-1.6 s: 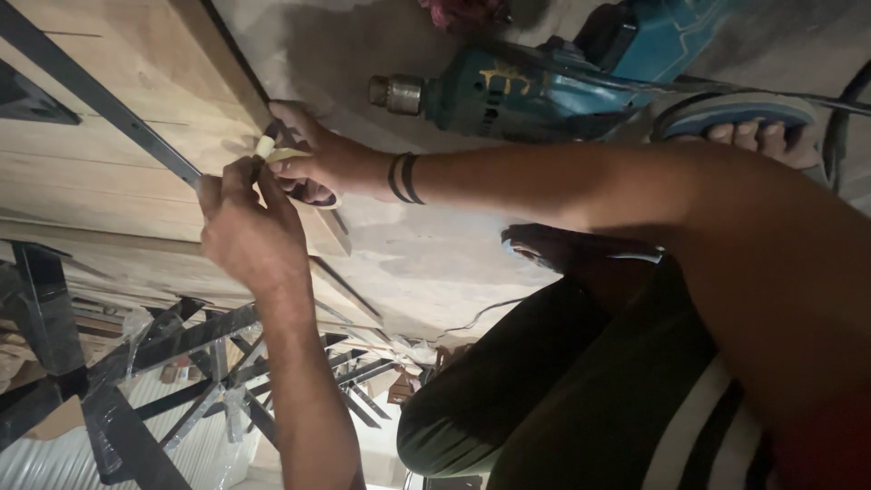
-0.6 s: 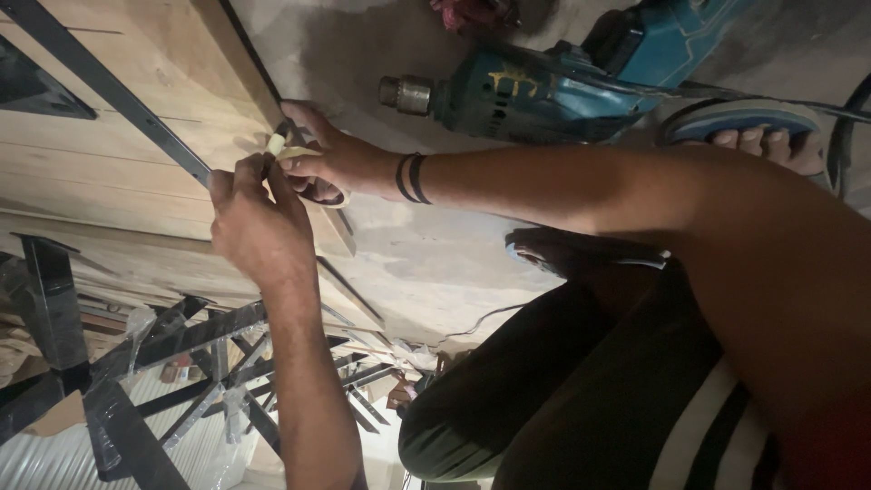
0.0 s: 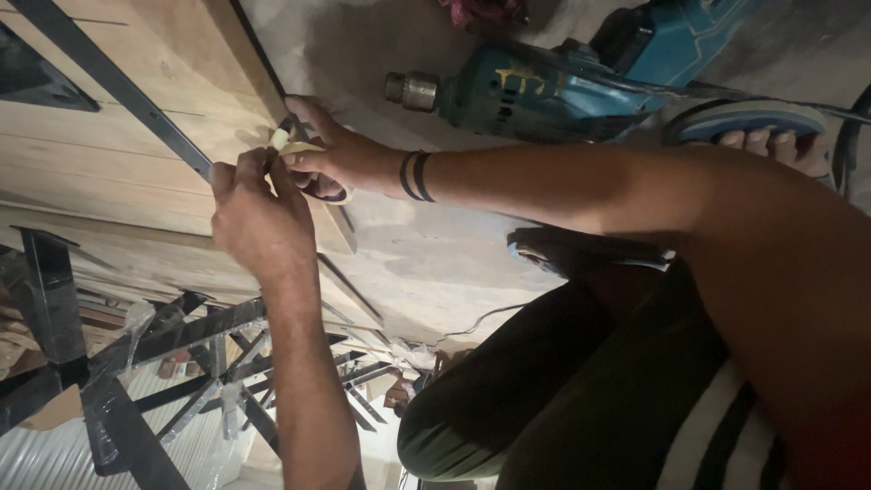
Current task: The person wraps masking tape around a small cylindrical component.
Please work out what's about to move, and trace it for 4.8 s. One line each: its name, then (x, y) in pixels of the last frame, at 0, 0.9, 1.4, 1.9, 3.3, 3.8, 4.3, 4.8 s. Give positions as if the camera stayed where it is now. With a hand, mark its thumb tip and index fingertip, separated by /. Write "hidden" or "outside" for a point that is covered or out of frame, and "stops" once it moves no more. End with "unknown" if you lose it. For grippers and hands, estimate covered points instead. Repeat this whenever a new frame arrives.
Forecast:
roll of cream masking tape: (323, 177) (320, 181) (317, 186) (315, 187) (316, 187) (312, 196) outside outside
dark cylindrical metal bit with tape band: (279, 140) (276, 147) (275, 151) (270, 153) (271, 151) (268, 193) outside outside
left hand: (274, 156)/(267, 154) (272, 164)/(263, 161) (271, 167)/(259, 162) (267, 172)/(253, 167) (267, 169)/(254, 163) (267, 222)/(263, 213) outside outside
right hand: (286, 161)/(288, 99) (288, 171)/(290, 107) (287, 172)/(290, 110) (284, 180)/(288, 111) (284, 177)/(292, 110) (305, 227)/(279, 161) outside outside

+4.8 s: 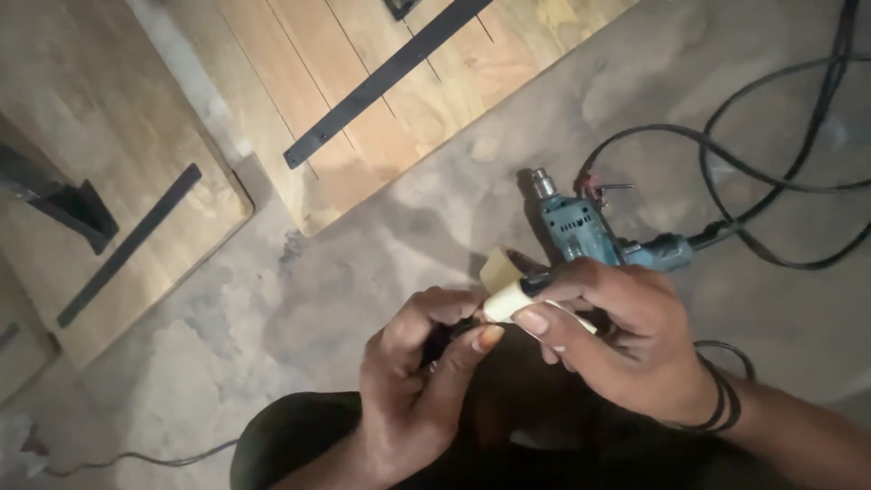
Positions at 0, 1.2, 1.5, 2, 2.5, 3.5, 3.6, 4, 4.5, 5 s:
roll of cream masking tape: (531, 289) (560, 329) (550, 333) (558, 307) (555, 314) (568, 308) (566, 316) (567, 297) (571, 305) (564, 315)
dark cylindrical metal bit with tape band: (502, 305) (541, 363) (544, 377) (544, 340) (556, 363) (553, 351) (554, 363) (544, 329) (538, 338) (556, 367)
left hand: (485, 335)/(475, 311) (495, 389)/(526, 370) (499, 383)/(534, 416) (515, 385)/(518, 359) (517, 400)/(541, 432) (519, 398)/(543, 413) (515, 406)/(539, 431) (522, 370)/(519, 343) (519, 378)/(522, 346) (520, 400)/(546, 444)
right hand: (533, 316)/(534, 309) (568, 375)/(566, 354) (564, 379)/(559, 347) (566, 350)/(556, 312) (566, 368)/(570, 333) (567, 366)/(574, 316) (576, 382)/(581, 327) (566, 354)/(561, 317) (564, 356)/(555, 300) (571, 397)/(565, 328)

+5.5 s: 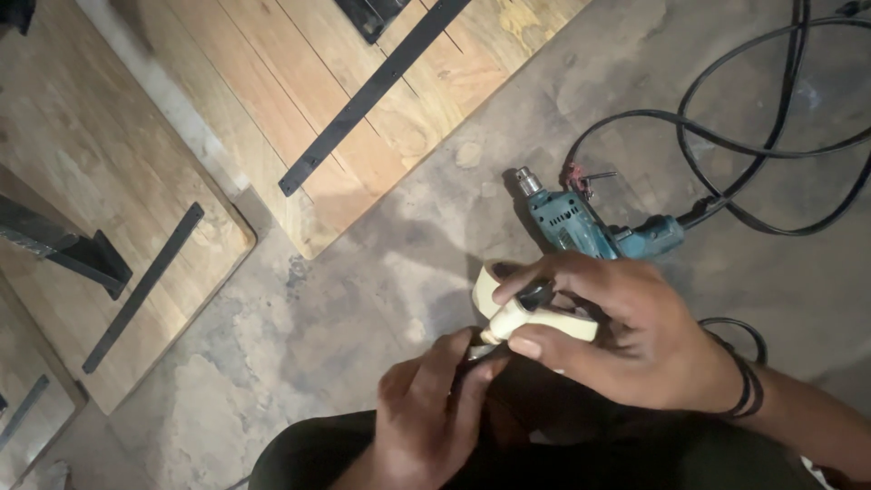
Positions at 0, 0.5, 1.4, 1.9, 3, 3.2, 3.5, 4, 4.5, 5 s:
dark cylindrical metal bit with tape band: (506, 321) (515, 332) (513, 326) (524, 352) (490, 333) (490, 338) (498, 356) (500, 322) (498, 338) (507, 356)
left hand: (491, 361)/(480, 330) (488, 379)/(517, 395) (491, 373)/(494, 356) (492, 394)/(513, 420) (484, 361)/(499, 354) (482, 367)/(503, 373) (473, 382)/(506, 402) (500, 347)/(488, 327) (497, 365)/(499, 359) (488, 389)/(512, 410)
right hand: (524, 335)/(509, 295) (529, 351)/(520, 301) (536, 344)/(522, 299) (539, 381)/(531, 327) (520, 358)/(501, 297) (525, 360)/(508, 298) (522, 375)/(494, 326) (523, 348)/(502, 296) (527, 356)/(501, 303) (525, 382)/(502, 328)

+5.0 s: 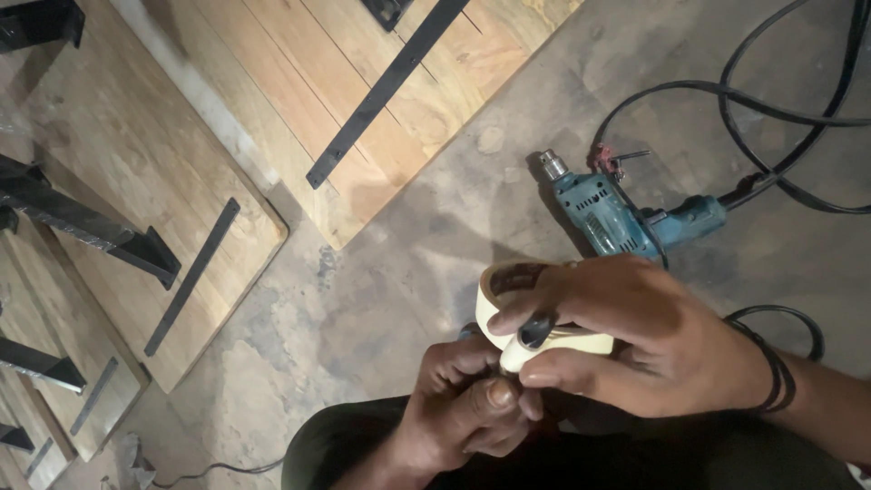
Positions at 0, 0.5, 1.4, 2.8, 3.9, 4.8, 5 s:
roll of cream masking tape: (531, 299) (541, 277) (529, 288) (544, 277) stops
dark cylindrical metal bit with tape band: (516, 354) (505, 296) (496, 334) (513, 337) (501, 322) (507, 308) (504, 318)
left hand: (497, 386)/(525, 407) (497, 322)/(497, 317) (467, 356)/(490, 354) (492, 366)/(502, 354) (488, 345)/(494, 328) (502, 332)/(490, 305) (488, 345)/(486, 323)
right hand: (531, 382)/(508, 326) (523, 324)/(503, 283) (532, 363)/(497, 299) (542, 362)/(523, 320) (532, 351)/(506, 294) (523, 326)/(511, 284) (529, 342)/(512, 303)

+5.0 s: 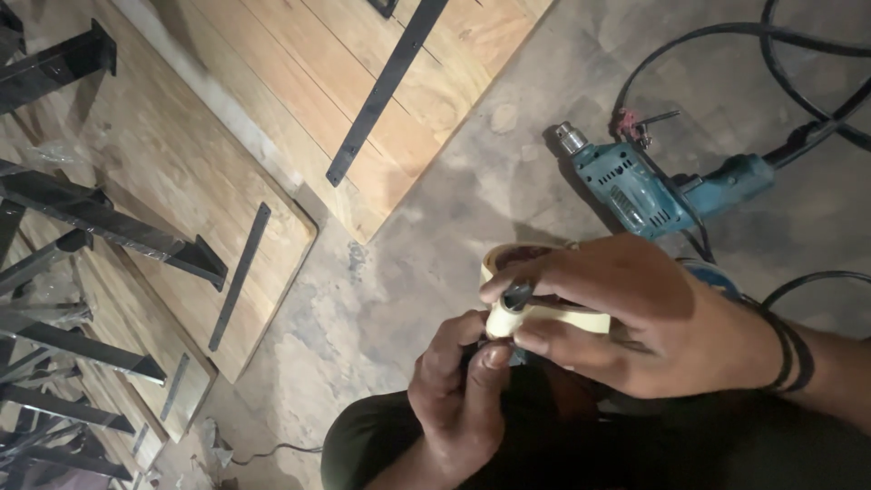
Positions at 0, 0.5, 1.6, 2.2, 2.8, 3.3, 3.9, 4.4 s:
dark cylindrical metal bit with tape band: (502, 321) (513, 341) (508, 319) (522, 342) (504, 320) (514, 346) (495, 302) (490, 297)
left hand: (493, 347)/(490, 324) (484, 362)/(521, 380) (497, 351)/(515, 336) (495, 357)/(529, 385) (500, 346)/(509, 339) (489, 368)/(520, 391) (496, 325)/(483, 303) (477, 322)/(495, 315)
right hand: (524, 349)/(499, 312) (523, 361)/(508, 333) (529, 352)/(515, 294) (528, 367)/(514, 316) (526, 343)/(508, 291) (530, 373)/(509, 319) (519, 338)/(497, 275) (516, 319)/(497, 276)

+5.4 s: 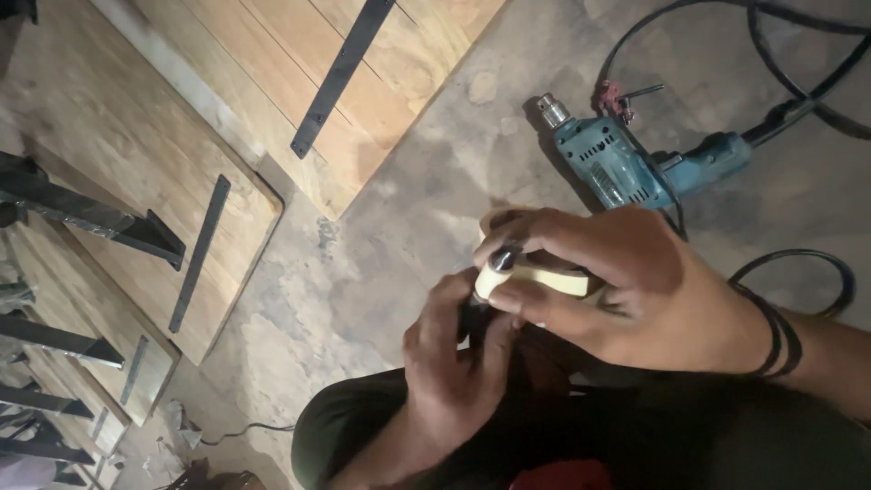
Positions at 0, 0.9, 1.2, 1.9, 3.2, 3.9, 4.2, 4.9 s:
roll of cream masking tape: (528, 253) (541, 260) (527, 282) (539, 261) (535, 257) (519, 284) (540, 250) (543, 256)
dark cylindrical metal bit with tape band: (490, 282) (506, 303) (521, 351) (498, 296) (496, 291) (517, 355) (506, 273) (498, 264)
left hand: (510, 307)/(479, 276) (488, 335)/(517, 355) (486, 368)/(519, 407) (496, 327)/(510, 316) (505, 322)/(513, 300) (494, 384)/(532, 399) (506, 309)/(507, 303) (492, 295)/(486, 280)
right hand: (507, 296)/(498, 263) (524, 328)/(505, 271) (529, 368)/(514, 310) (521, 312)/(498, 265) (520, 313)/(497, 251) (537, 373)/(508, 330) (518, 306)/(511, 276) (537, 305)/(500, 233)

